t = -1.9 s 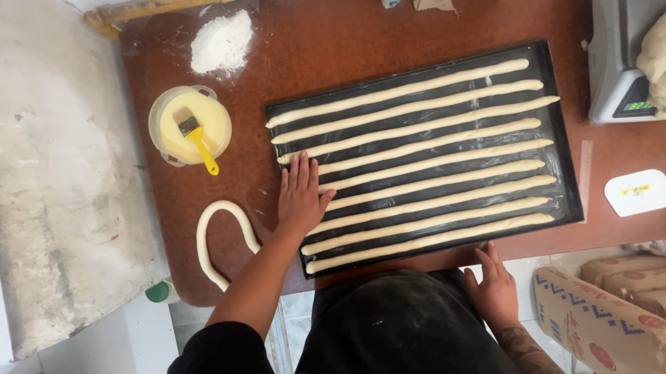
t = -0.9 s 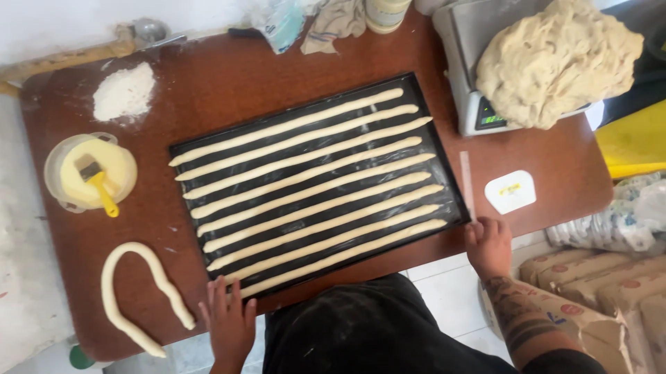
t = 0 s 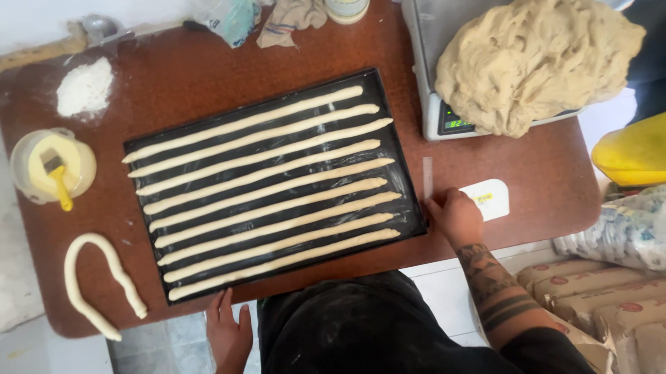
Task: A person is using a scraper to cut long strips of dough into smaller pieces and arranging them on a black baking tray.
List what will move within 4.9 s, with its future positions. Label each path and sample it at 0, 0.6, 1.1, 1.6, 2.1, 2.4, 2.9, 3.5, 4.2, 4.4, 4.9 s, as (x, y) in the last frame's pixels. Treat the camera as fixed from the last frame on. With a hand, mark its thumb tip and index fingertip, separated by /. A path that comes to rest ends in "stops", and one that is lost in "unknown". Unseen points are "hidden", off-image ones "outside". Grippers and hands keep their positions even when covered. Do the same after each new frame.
white plastic dough scraper: (485, 199) (485, 199) (485, 199) (485, 199) (485, 199) (485, 199) (485, 199) (485, 199) (485, 199) (483, 223) (486, 238)
clear plastic ruler: (428, 191) (339, 246) (253, 299) (202, 310) (209, 294) (210, 292) (205, 292) (229, 284) (215, 293) (224, 296) (213, 292)
left hand: (243, 306)/(228, 290) (239, 324)/(232, 310) (238, 307)/(239, 292) (174, 314)/(183, 314) (163, 306)/(172, 306) (167, 305)/(176, 306) (168, 304)/(176, 309) (183, 299)/(190, 301) (173, 306)/(181, 309) stops
right hand: (429, 202)/(444, 203) (431, 204)/(429, 216) (251, 307)/(257, 303) (213, 324)/(220, 319) (236, 286)/(239, 287) (231, 285)/(237, 287) (218, 288)/(238, 292) (294, 289)/(311, 290) (457, 223)/(484, 212) (473, 230)/(486, 228) (469, 247)/(482, 257)

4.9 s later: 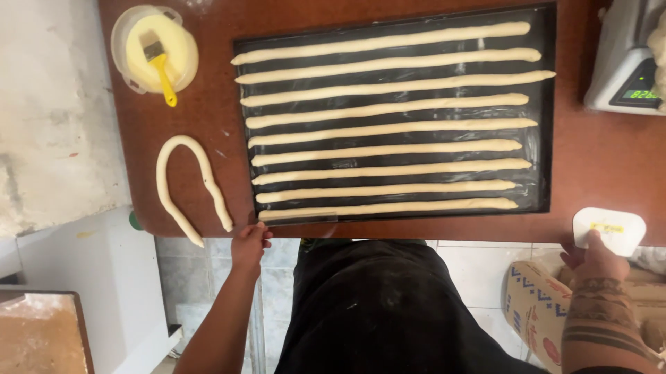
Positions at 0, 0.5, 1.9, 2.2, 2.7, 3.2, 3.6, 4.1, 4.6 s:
white plastic dough scraper: (609, 230) (409, 212) (339, 198) (332, 199) (329, 195) (332, 188) (333, 186) (335, 161) (330, 150)
clear plastic ruler: (299, 219) (298, 218) (298, 222) (296, 220) (264, 213) (234, 206) stops
left hand: (262, 224)/(267, 229) (259, 224)/(265, 228) (254, 225)/(263, 230) (253, 225)/(261, 230) (204, 185)/(201, 191) (226, 163)/(230, 162) stops
right hand: (592, 234)/(596, 248) (414, 223)/(423, 219) (351, 209)/(369, 210) (345, 210)/(363, 211) (344, 195)/(363, 199) (346, 192)/(364, 201) (349, 194)/(365, 201) (350, 166)/(369, 172) (347, 156)/(362, 161)

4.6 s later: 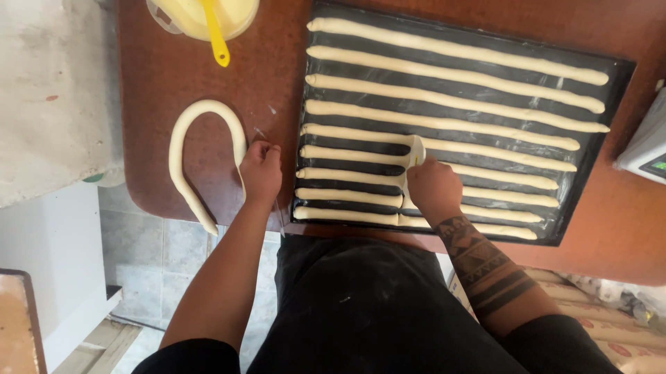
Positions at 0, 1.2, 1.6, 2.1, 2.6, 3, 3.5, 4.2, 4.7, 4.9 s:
white plastic dough scraper: (414, 166) (448, 121) (438, 91) (450, 72) (439, 63) (439, 66) (500, 167) (492, 228) (481, 217) (480, 217)
clear plastic ruler: (276, 201) (279, 204) (278, 199) (279, 201) (278, 198) (278, 198) (284, 206) (369, 106) (372, 102) (374, 102)
left hand: (277, 150)/(277, 153) (276, 149)/(276, 153) (273, 148)/(277, 153) (275, 149)/(277, 154) (273, 149)/(276, 153) (274, 149)/(275, 152) (264, 158)/(274, 157) (318, 94)/(320, 96) stops
right hand: (418, 170)/(427, 177) (452, 126)/(466, 131) (440, 92)/(455, 95) (458, 73)/(469, 76) (441, 63)/(454, 70) (445, 67)/(457, 73) (502, 171)/(513, 181) (489, 233)/(493, 247) (480, 223)/(484, 237) (478, 223)/(482, 233)

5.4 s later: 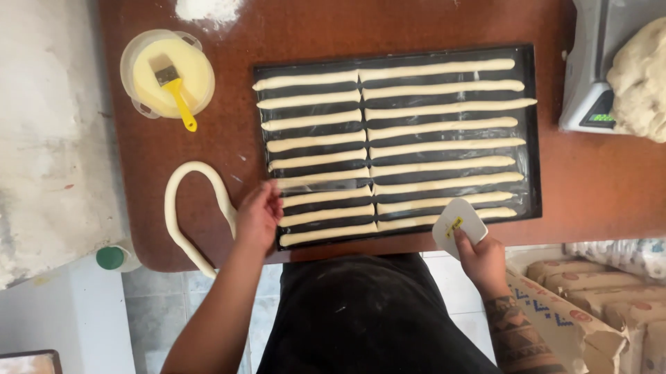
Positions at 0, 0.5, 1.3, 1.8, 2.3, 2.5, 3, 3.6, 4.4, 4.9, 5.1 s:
white plastic dough scraper: (459, 226) (524, 225) (515, 224) (488, 205) (488, 203) (488, 202) (481, 199) (489, 196) (481, 167) (477, 132) (471, 128)
clear plastic ruler: (322, 185) (416, 240) (428, 229) (428, 229) (364, 253) (348, 269) stops
left hand: (267, 183)/(273, 182) (381, 235)/(381, 236) (395, 232)/(389, 232) (393, 233)/(390, 236) (328, 229)/(327, 231) (316, 227)/(317, 230) (312, 229)/(316, 234) stops
right hand: (458, 232)/(466, 241) (527, 231)/(525, 236) (516, 229)/(527, 237) (492, 208)/(498, 212) (492, 205)/(499, 208) (494, 204)/(500, 206) (485, 201)/(493, 206) (493, 197)/(504, 201) (486, 169)/(494, 174) (482, 134)/(491, 135) (473, 133)/(485, 136)

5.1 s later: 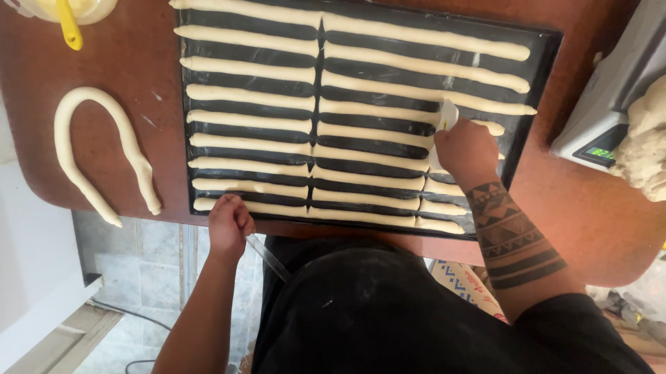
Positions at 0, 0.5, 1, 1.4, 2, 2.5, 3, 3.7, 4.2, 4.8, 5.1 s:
white plastic dough scraper: (444, 127) (467, 94) (460, 85) (473, 55) (465, 48) (464, 56) (469, 64) (503, 99) (545, 218) (545, 232) (545, 232)
clear plastic ruler: (263, 252) (264, 252) (265, 254) (265, 251) (265, 250) (265, 251) (267, 252) (267, 251) (265, 254) (257, 284) (258, 280)
bunch of short dough offcuts: hidden (470, 137) (470, 137) (470, 137) (470, 137) (470, 137) (470, 137) (470, 137) (470, 137) (470, 137) (487, 65)
left hand: (236, 198)/(241, 206) (236, 198)/(240, 206) (236, 200)/(241, 206) (238, 199)/(238, 208) (238, 197)/(238, 208) (239, 198)/(239, 209) (238, 199)/(243, 205) (237, 198)/(243, 206) (238, 200)/(237, 214) (217, 238)/(216, 258) (219, 234)/(221, 250)
right hand: (443, 135)/(458, 140) (467, 103)/(482, 103) (459, 93)/(473, 96) (486, 63)/(498, 74) (476, 51)/(481, 69) (478, 65)/(479, 84) (472, 73)/(482, 72) (496, 107)/(515, 107) (559, 213)/(579, 223) (473, 92)/(485, 40) (500, 73)/(499, 56)

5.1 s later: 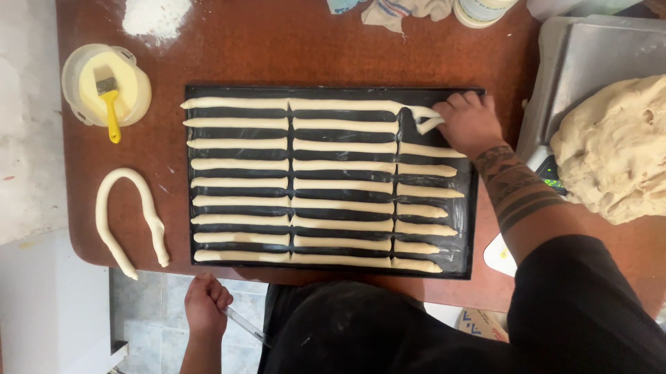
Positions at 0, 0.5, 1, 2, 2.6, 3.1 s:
clear plastic ruler: (240, 320) (245, 316) (245, 317) (240, 335) (309, 295) (313, 292)
bunch of short dough offcuts: (429, 118) (438, 146) (423, 175) (417, 230) (417, 237) (469, 264)
left hand: (208, 277)/(208, 291) (218, 272)/(215, 283) (219, 271)/(217, 281) (214, 290)/(209, 303) (380, 303)/(392, 276) (375, 297)/(391, 271)
right hand: (439, 124)/(437, 111) (448, 153)/(445, 135) (427, 191)/(425, 157) (420, 264)/(408, 222) (412, 271)/(408, 228) (477, 290)/(471, 253)

